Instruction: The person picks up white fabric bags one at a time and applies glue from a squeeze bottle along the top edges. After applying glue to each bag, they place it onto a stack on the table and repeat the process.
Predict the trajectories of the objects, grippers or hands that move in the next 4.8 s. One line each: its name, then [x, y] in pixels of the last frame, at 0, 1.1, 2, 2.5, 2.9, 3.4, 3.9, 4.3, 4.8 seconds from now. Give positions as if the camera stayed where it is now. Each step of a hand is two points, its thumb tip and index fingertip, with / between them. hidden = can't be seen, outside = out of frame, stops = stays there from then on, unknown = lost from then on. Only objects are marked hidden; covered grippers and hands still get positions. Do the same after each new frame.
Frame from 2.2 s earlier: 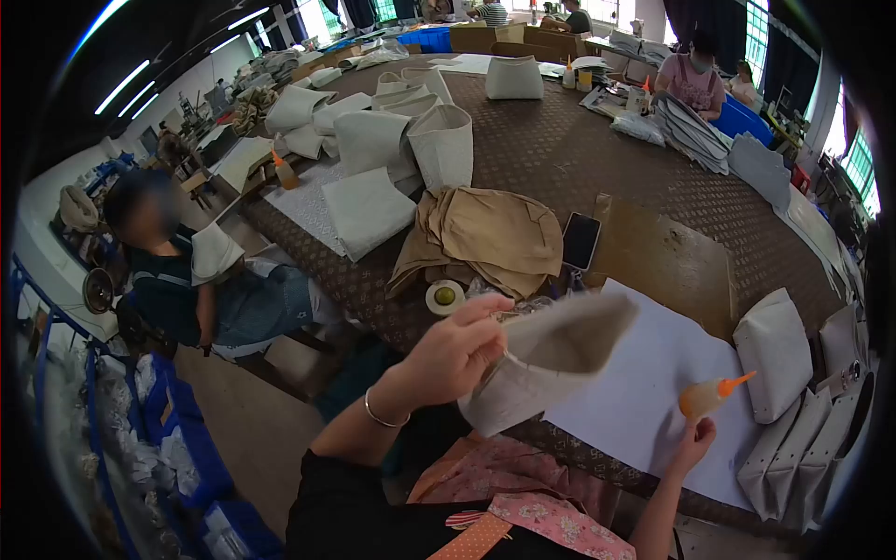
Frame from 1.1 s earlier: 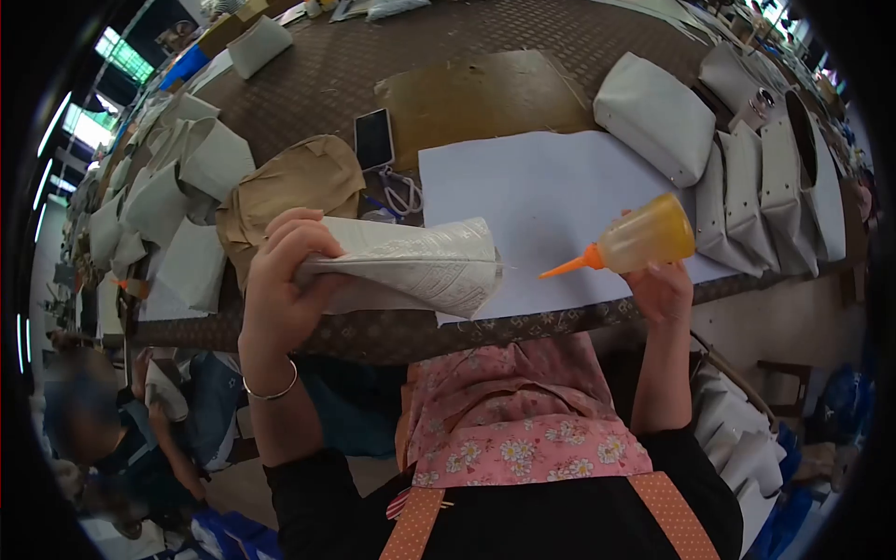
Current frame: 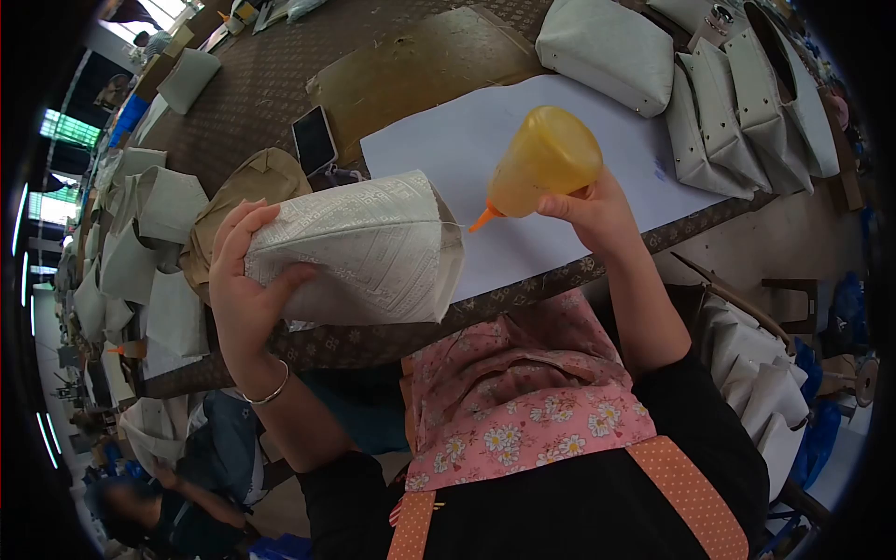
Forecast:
glue squeeze bottle with orange nozzle: [540, 162] [520, 158] [552, 207] [605, 220] [596, 206] [581, 182] [557, 198] [554, 235] [566, 266]
white embossed fabric bag: [361, 249] [361, 246] [364, 251] [375, 253] [407, 255] [408, 251] [409, 252] [409, 253] [419, 255]
left hand: [314, 271]/[274, 210] [310, 265]/[272, 211] [321, 264]/[284, 209] [348, 319]/[305, 314] [388, 330]/[356, 311] [390, 325]/[353, 300] [392, 324]/[354, 298] [391, 324]/[355, 298] [352, 287]/[330, 244]
right hand: [537, 206]/[535, 143] [526, 167]/[519, 138] [561, 216]/[551, 194] [633, 226]/[591, 203] [610, 216]/[602, 188] [594, 186]/[594, 169] [572, 188]/[562, 184] [566, 222]/[552, 218] [581, 261]/[563, 252]

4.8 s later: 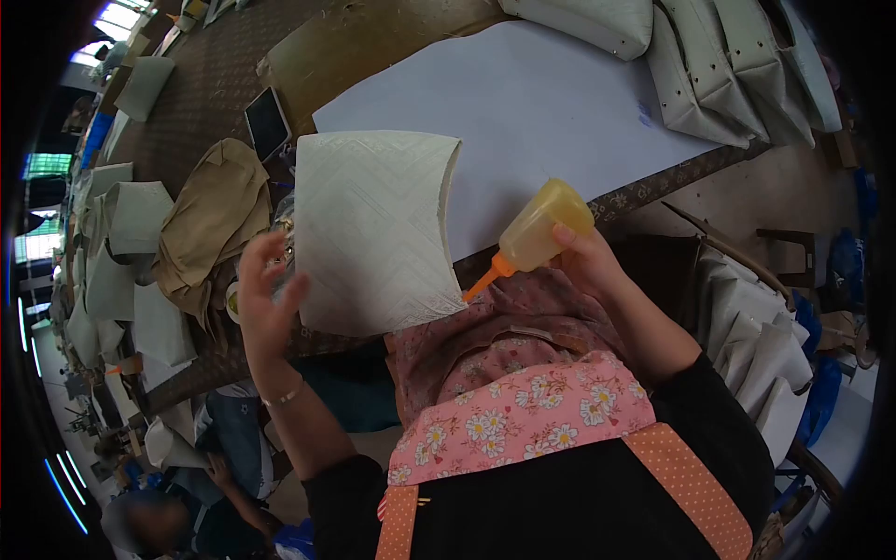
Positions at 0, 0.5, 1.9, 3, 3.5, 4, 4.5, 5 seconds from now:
glue squeeze bottle with orange nozzle: [543, 227] [570, 213] [567, 212] [610, 201] [569, 173] [551, 163] [539, 178] [534, 212]
white embossed fabric bag: [375, 231] [378, 222] [353, 240] [327, 224] [369, 245] stops
left hand: [306, 277]/[279, 234] [292, 149]/[293, 128] [243, 277]/[232, 218] [259, 323]/[216, 274] [349, 321]/[306, 298] stops
right hand: [560, 221]/[539, 211] [583, 218]/[566, 195] [578, 221]/[575, 189] [643, 204]/[597, 183] [586, 182]/[578, 157] [571, 162]/[564, 147] [556, 170]/[545, 161] [551, 202]/[532, 191]

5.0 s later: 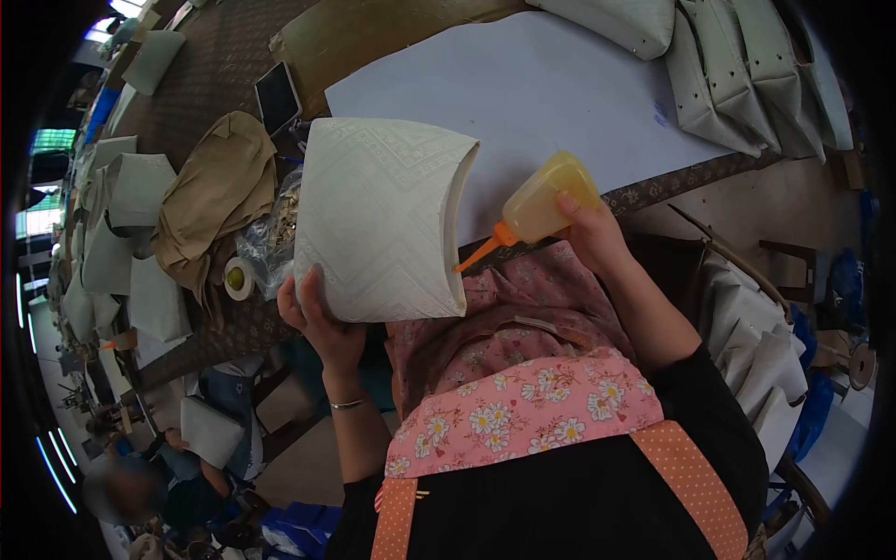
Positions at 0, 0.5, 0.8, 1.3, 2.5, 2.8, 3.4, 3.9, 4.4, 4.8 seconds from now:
glue squeeze bottle with orange nozzle: [547, 200] [560, 172] [584, 158] [620, 131] [609, 128] [608, 129] [604, 128] [603, 139] [586, 163] [575, 139]
white embossed fabric bag: [382, 220] [381, 217] [360, 212] [379, 13] outside stops
white embossed fabric bag: [158, 295] [158, 295] [158, 295] [158, 295] [158, 295] [158, 295] [152, 296] [128, 267] [352, 222] [356, 218]
left hand: [353, 297]/[312, 272] [353, 297]/[312, 274] [327, 290]/[280, 269] [382, 86]/[355, 86] [199, 272]/[195, 266] [175, 280]/[187, 280] [175, 315]/[160, 305] [80, 365]/[70, 357] [255, 232]/[242, 190] [267, 229]/[255, 183]
right hand: [566, 191]/[546, 179] [569, 188]/[575, 158] [610, 161]/[572, 147] [660, 136]/[608, 114] [648, 132]/[596, 114] [647, 128]/[593, 117] [642, 126]/[590, 115] [639, 137]/[588, 120] [625, 178]/[587, 138] [578, 153]/[588, 113]

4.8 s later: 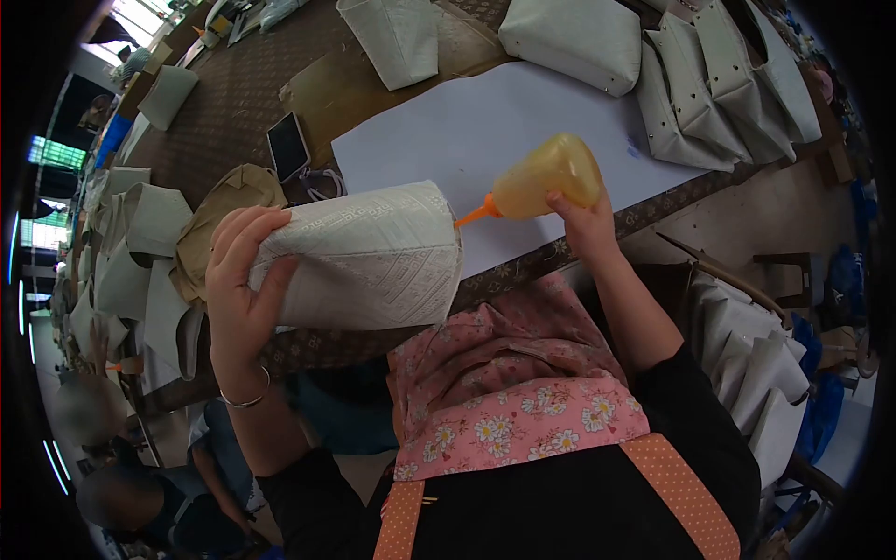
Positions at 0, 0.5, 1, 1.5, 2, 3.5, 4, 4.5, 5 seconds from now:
glue squeeze bottle with orange nozzle: [545, 179] [545, 187] [546, 237] [585, 205] [582, 200] [563, 270] [582, 236] [598, 187] [595, 189]
white embossed fabric bag: [361, 256] [364, 258] [359, 260] [407, 258] [406, 257] [408, 256] [384, 202] [384, 210] [387, 210]
left hand: [292, 257]/[283, 219] [297, 259]/[284, 219] [290, 272]/[273, 230] [366, 340]/[362, 332] [383, 335]/[363, 331] [357, 205]/[347, 181] [287, 230]/[272, 173] [297, 272]/[298, 180] [301, 271]/[297, 183]
right hand: [547, 191]/[556, 156] [551, 193]/[552, 161] [563, 237]/[553, 217] [611, 204]/[585, 190] [601, 201]/[596, 186] [581, 268]/[563, 250] [601, 236]/[578, 225] [612, 194]/[618, 172] [595, 197]/[609, 167]

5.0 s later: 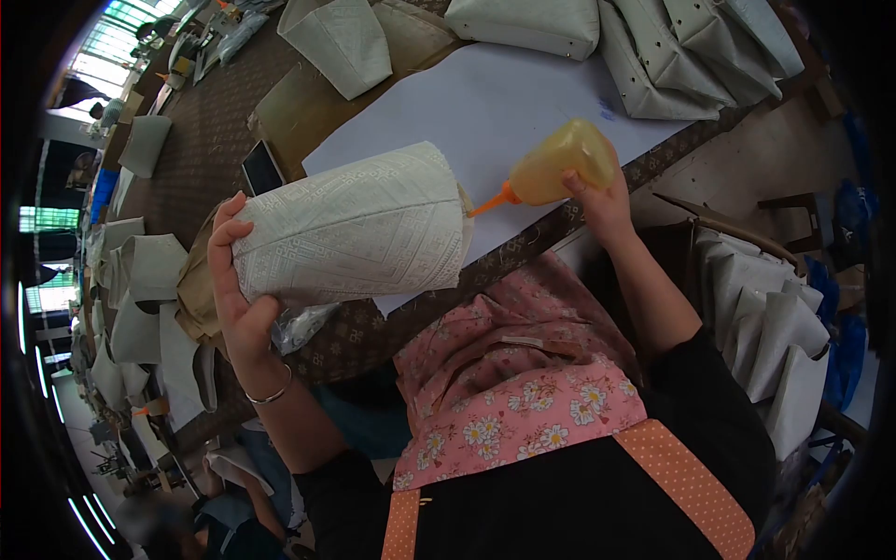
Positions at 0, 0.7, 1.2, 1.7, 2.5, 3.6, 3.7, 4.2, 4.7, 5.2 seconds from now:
glue squeeze bottle with orange nozzle: [561, 164] [579, 198] [568, 174] [551, 173] [534, 238] [587, 147] [580, 148] stops
white embossed fabric bag: [353, 224] [350, 264] [382, 254] [381, 253] [381, 255] [317, 220] [281, 203] [279, 86] stops
white embossed fabric bag: [186, 356] [186, 356] [186, 356] [186, 356] [186, 356] [186, 356] [186, 356] [186, 356] [180, 361] [142, 364]
left hand: [270, 305]/[248, 225] [296, 314]/[253, 293] [363, 326]/[334, 335] [364, 327]/[336, 336] [367, 327]/[337, 336] [330, 309]/[310, 313] [321, 276]/[303, 275] [305, 152]/[289, 146] [192, 345]/[191, 344] [104, 392]/[101, 394]
right hand: [561, 172]/[574, 137] [609, 193]/[571, 182] [590, 176]/[576, 157] [574, 165]/[563, 155] [550, 227]/[534, 212] [622, 138]/[576, 129] [613, 141]/[571, 131] [610, 144]/[572, 133] stops

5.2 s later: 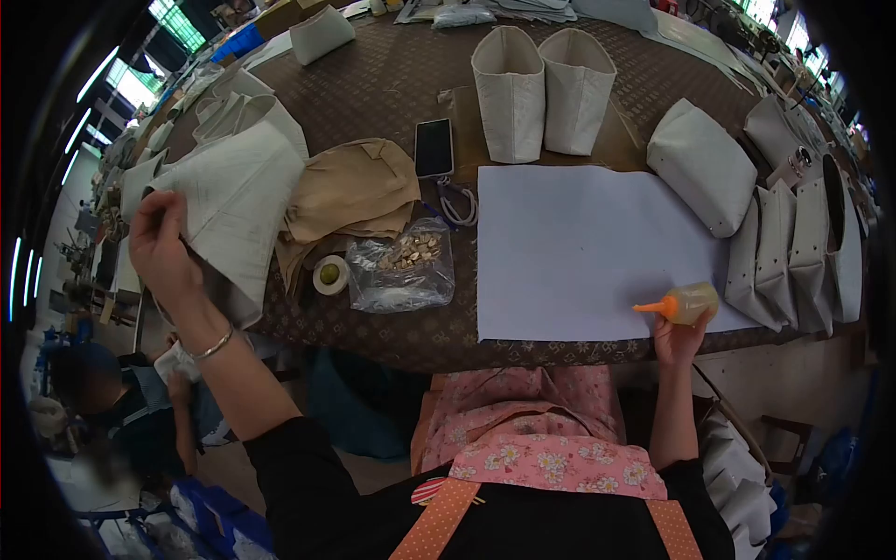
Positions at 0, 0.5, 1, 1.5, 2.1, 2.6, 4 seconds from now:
glue squeeze bottle with orange nozzle: [687, 304] [694, 309] [691, 314] [670, 320] [654, 288] [650, 309] [669, 315]
white embossed fabric bag: [231, 210] [502, 303] [487, 283] [527, 301] [530, 298] [531, 301] [513, 307]
left hand: [173, 197]/[167, 195] [435, 294]/[461, 280] [433, 326]/[413, 280] [493, 314]/[515, 251] [498, 314]/[513, 240] [499, 315]/[517, 246] [482, 366]/[469, 327]
right hand: [708, 311]/[689, 289] [716, 320]/[698, 294] [713, 324]/[692, 299] [691, 340]/[672, 299] [655, 299]/[670, 268] [652, 319]/[666, 288] [683, 327]/[682, 302]

